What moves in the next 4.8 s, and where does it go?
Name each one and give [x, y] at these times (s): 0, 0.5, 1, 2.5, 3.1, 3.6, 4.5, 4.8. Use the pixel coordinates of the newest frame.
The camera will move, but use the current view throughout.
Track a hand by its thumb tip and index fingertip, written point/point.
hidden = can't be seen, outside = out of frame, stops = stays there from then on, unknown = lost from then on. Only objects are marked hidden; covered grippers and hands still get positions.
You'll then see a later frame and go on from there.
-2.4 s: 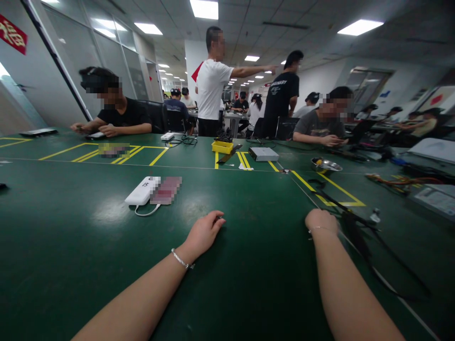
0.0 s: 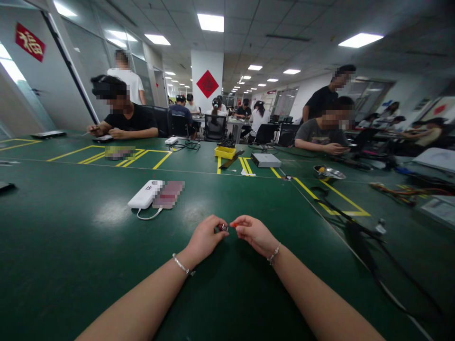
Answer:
left hand: [227, 234]/[228, 228] [223, 228]/[229, 220] [227, 236]/[226, 226] [226, 233]/[230, 218] [226, 235]/[229, 224] [227, 238]/[226, 233] [225, 232]/[230, 221] [227, 237]/[228, 229]
right hand: [237, 229]/[236, 224] [241, 219]/[237, 227] [238, 224]/[236, 227] [235, 236]/[234, 229] [236, 234]/[234, 229] [236, 227]/[234, 229] [237, 225]/[234, 231] [236, 233]/[234, 225]

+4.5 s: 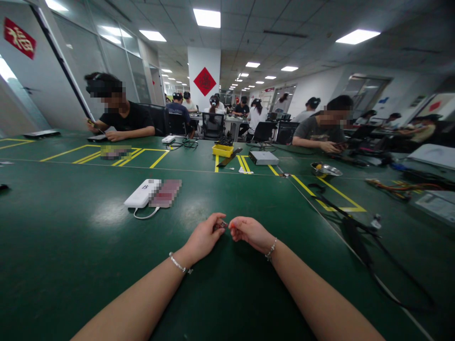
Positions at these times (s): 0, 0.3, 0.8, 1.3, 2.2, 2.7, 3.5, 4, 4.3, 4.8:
small silver metal connector: [223, 224] [221, 228] [221, 226] [215, 223] [219, 227] hidden hidden [328, 229] [328, 229] hidden
small orange-red cap: [232, 225] [232, 225] [226, 222] [221, 220] hidden hidden hidden hidden hidden hidden
left hand: [222, 230]/[227, 218] [224, 234]/[225, 227] [224, 229]/[225, 226] [219, 223]/[217, 224] [222, 228]/[222, 216] [224, 235]/[225, 226] stops
right hand: [234, 222]/[230, 228] [233, 231]/[231, 223] [226, 226]/[227, 223] [223, 228]/[218, 218] [224, 226]/[222, 222] [312, 211]/[308, 208] [330, 219]/[332, 222] [273, 204]/[269, 197] [234, 229]/[230, 216] [311, 218]/[324, 217]

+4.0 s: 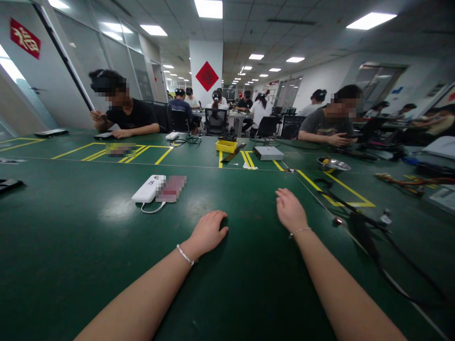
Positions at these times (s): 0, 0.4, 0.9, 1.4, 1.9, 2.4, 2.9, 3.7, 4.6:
small silver metal connector: [337, 222] [337, 222] hidden hidden hidden hidden [227, 219] [229, 220] [230, 222]
small orange-red cap: hidden hidden hidden hidden [330, 218] [330, 218] [302, 212] [262, 203] [241, 218]
right hand: [280, 198]/[276, 191] [240, 222]/[236, 210] [319, 212]/[332, 211] [328, 215]/[328, 217] [292, 200]/[288, 198] [230, 221]/[228, 219] [308, 206]/[314, 201] [264, 202]/[262, 201] [241, 216]/[240, 220]

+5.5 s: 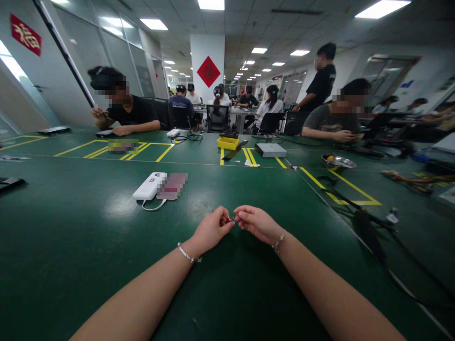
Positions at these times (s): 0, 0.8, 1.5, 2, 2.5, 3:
right hand: [240, 214]/[236, 213] [240, 217]/[235, 215] [235, 216]/[233, 222] [232, 215]/[235, 226] [234, 215]/[233, 221] [237, 215]/[233, 214]

